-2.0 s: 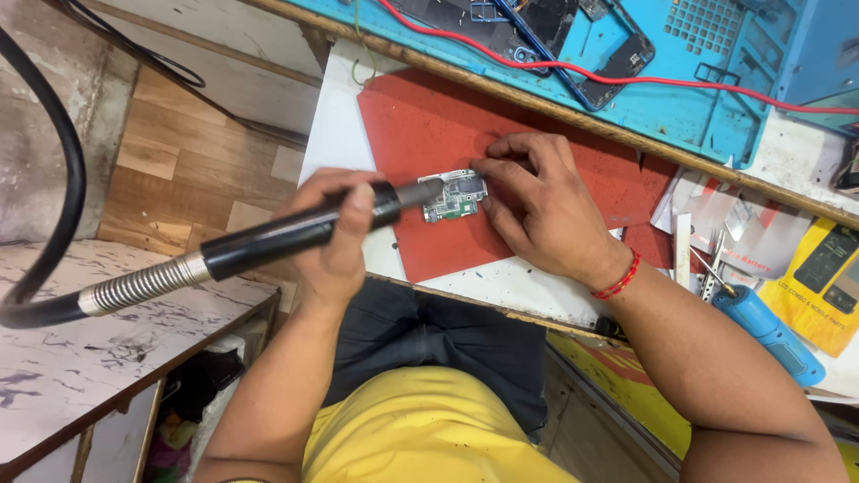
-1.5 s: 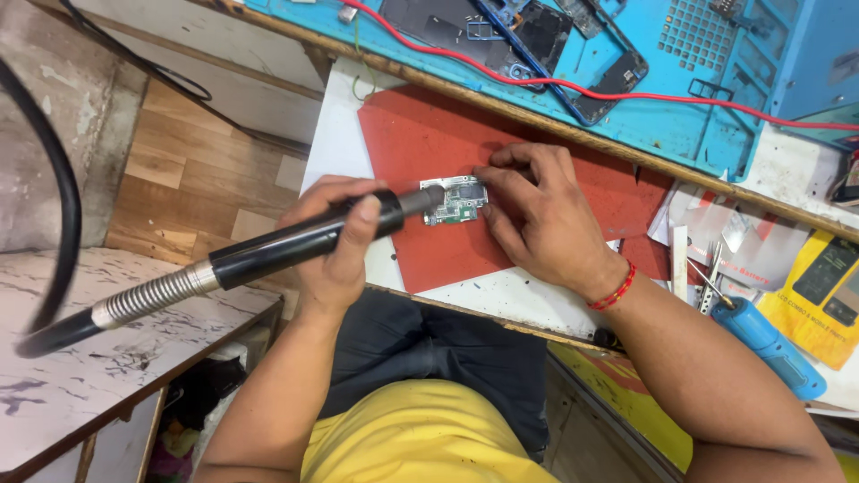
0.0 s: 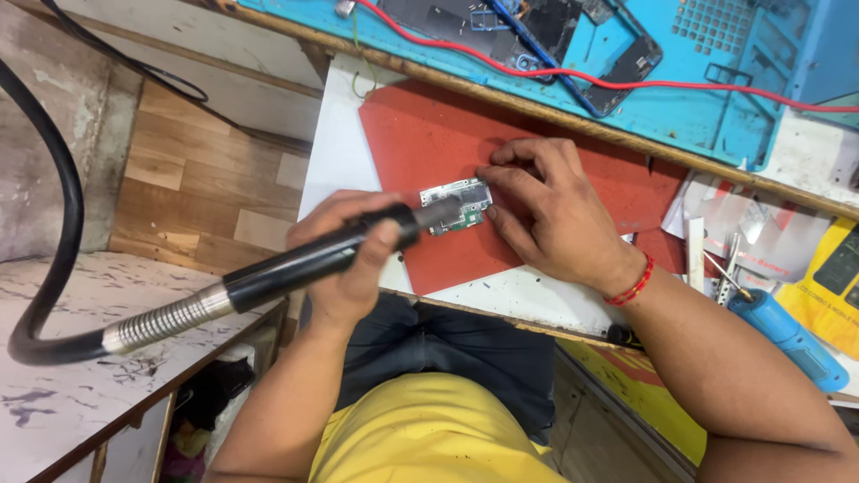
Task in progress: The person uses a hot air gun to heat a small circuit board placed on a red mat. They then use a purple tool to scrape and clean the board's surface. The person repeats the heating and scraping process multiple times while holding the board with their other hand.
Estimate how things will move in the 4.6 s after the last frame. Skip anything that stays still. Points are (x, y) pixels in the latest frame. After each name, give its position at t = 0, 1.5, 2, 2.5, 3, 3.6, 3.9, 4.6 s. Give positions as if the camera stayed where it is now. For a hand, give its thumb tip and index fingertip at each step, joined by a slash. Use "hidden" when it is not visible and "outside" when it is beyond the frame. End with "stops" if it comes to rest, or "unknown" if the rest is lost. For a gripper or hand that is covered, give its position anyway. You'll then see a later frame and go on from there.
left hand: (396, 228)/(391, 201) (387, 213)/(377, 189) (384, 215)/(375, 188) (383, 213)/(379, 190) (386, 222)/(382, 197) (379, 217)/(379, 195) (384, 220)/(382, 197) (388, 215)/(383, 191)

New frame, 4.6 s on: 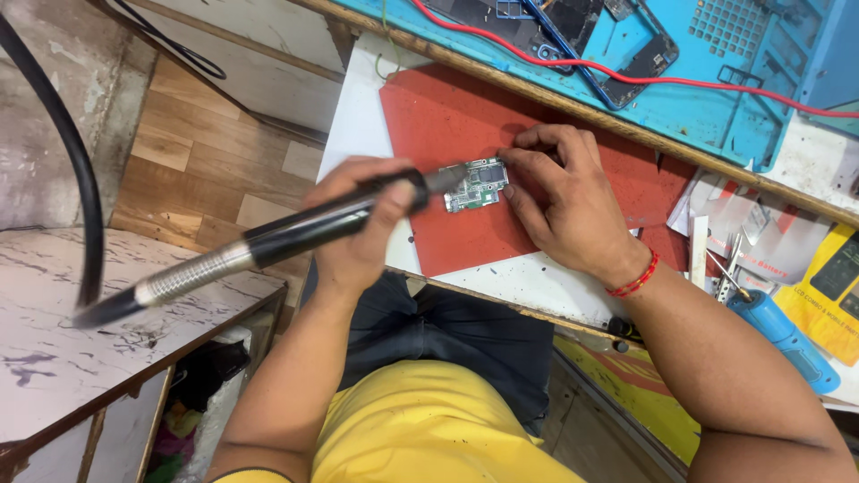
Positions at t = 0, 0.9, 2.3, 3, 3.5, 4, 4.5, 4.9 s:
black hot air gun: (309, 228) (305, 225) (309, 236) (319, 250) (311, 239) (314, 240) (313, 236) (311, 243)
left hand: (406, 193)/(401, 170) (401, 187)/(397, 169) (410, 198)/(403, 172) (421, 211)/(405, 182) (420, 206)/(401, 176) (418, 201)/(400, 172) (418, 196)/(401, 165) (425, 210)/(411, 177)

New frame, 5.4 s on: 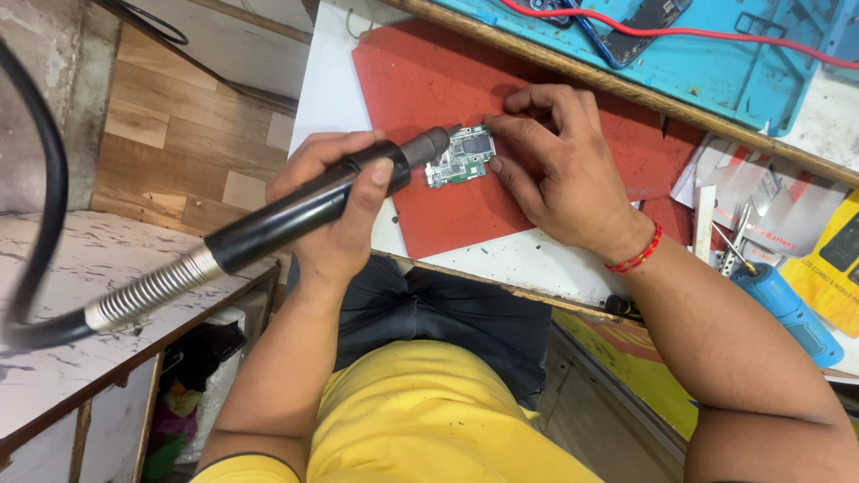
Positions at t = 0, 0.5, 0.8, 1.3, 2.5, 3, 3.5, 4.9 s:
black hot air gun: (279, 221) (277, 218) (295, 231) (291, 232) (293, 237) (291, 232) (301, 226) (292, 219)

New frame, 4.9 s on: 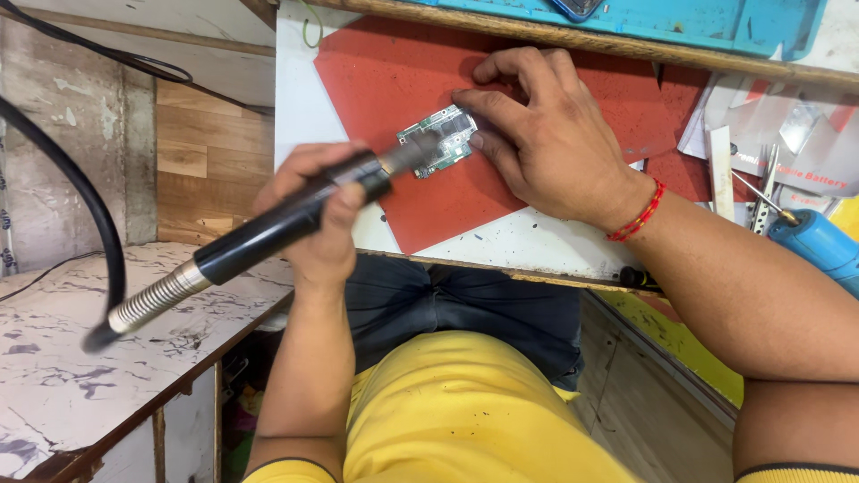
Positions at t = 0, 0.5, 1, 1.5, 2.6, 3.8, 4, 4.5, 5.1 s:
black hot air gun: (268, 232) (270, 234) (283, 239) (265, 237) (254, 240) (265, 251) (269, 247) (246, 244) (238, 248)
small green circuit board: (440, 140) (436, 141) (436, 137) (433, 133) (439, 148) (431, 147) (433, 144) (432, 146) (429, 158)
left hand: (351, 183)/(343, 150) (361, 184)/(349, 150) (372, 191)/(356, 154) (349, 192)/(336, 163) (339, 190)/(328, 163) (356, 200)/(346, 175) (349, 198)/(343, 172) (315, 196)/(321, 171) (334, 199)/(332, 173)
right hand: (478, 142)/(462, 99) (477, 142)/(460, 102) (477, 144)/(461, 104) (475, 143)/(462, 97) (476, 152)/(460, 108) (473, 154)/(456, 111) (472, 153)/(458, 111) (471, 154)/(457, 114) (469, 159)/(454, 119)

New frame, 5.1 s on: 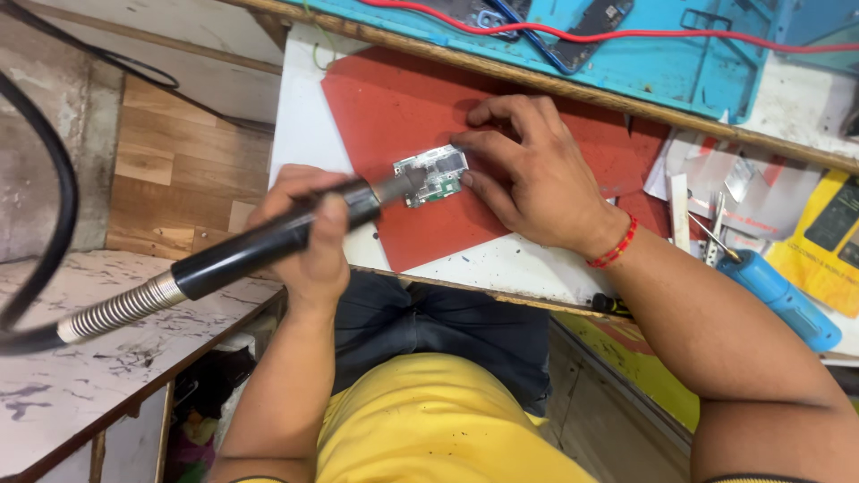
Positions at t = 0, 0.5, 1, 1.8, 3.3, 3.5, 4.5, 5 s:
black hot air gun: (247, 248) (251, 245) (266, 255) (262, 246) (277, 252) (261, 242) (271, 247) (269, 242)
small green circuit board: (432, 176) (434, 174) (437, 178) (442, 163) (441, 158) (440, 161) (440, 162) (455, 166)
left hand: (346, 207)/(342, 182) (350, 196)/(343, 177) (364, 208)/(355, 185) (356, 195)/(347, 176) (378, 205)/(362, 185) (364, 200)/(357, 177) (367, 205)/(355, 181) (374, 202)/(364, 177)
right hand: (468, 179)/(458, 142) (470, 178)/(460, 140) (471, 181)/(460, 143) (479, 165)/(463, 127) (474, 166)/(462, 128) (475, 165)/(462, 126) (475, 173)/(461, 130) (514, 254)/(489, 207)

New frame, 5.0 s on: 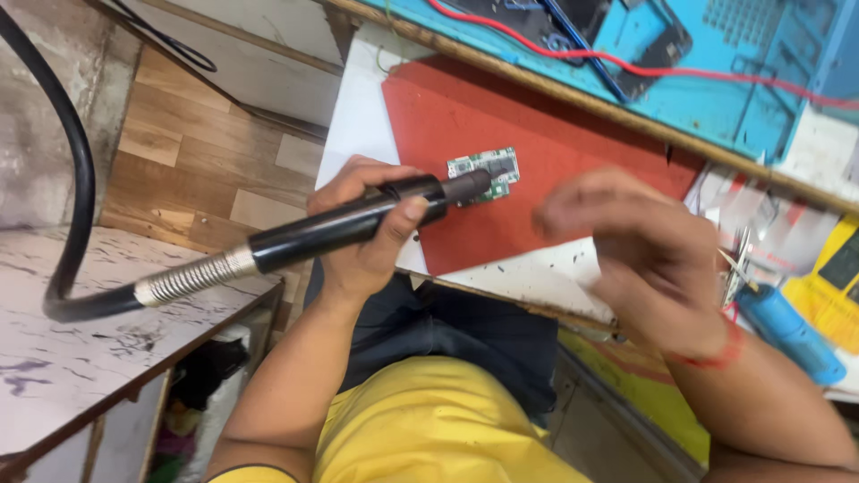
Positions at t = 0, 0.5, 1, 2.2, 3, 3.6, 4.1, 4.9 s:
black hot air gun: (314, 233) (330, 238) (299, 216) (331, 239) (316, 233) (304, 223) (317, 224) (328, 244)
left hand: (426, 206)/(413, 179) (435, 217)/(428, 194) (408, 190)/(397, 169) (428, 205)/(412, 177) (424, 197)/(412, 176) (407, 185)/(396, 163) (426, 187)/(406, 163) (424, 201)/(406, 173)
right hand: (575, 272)/(555, 223) (523, 426)/(487, 363) (496, 305)/(475, 262) (526, 184)/(518, 144) (525, 185)/(515, 151) (525, 187)/(516, 152) (524, 187)/(517, 152) (527, 175)/(524, 140)

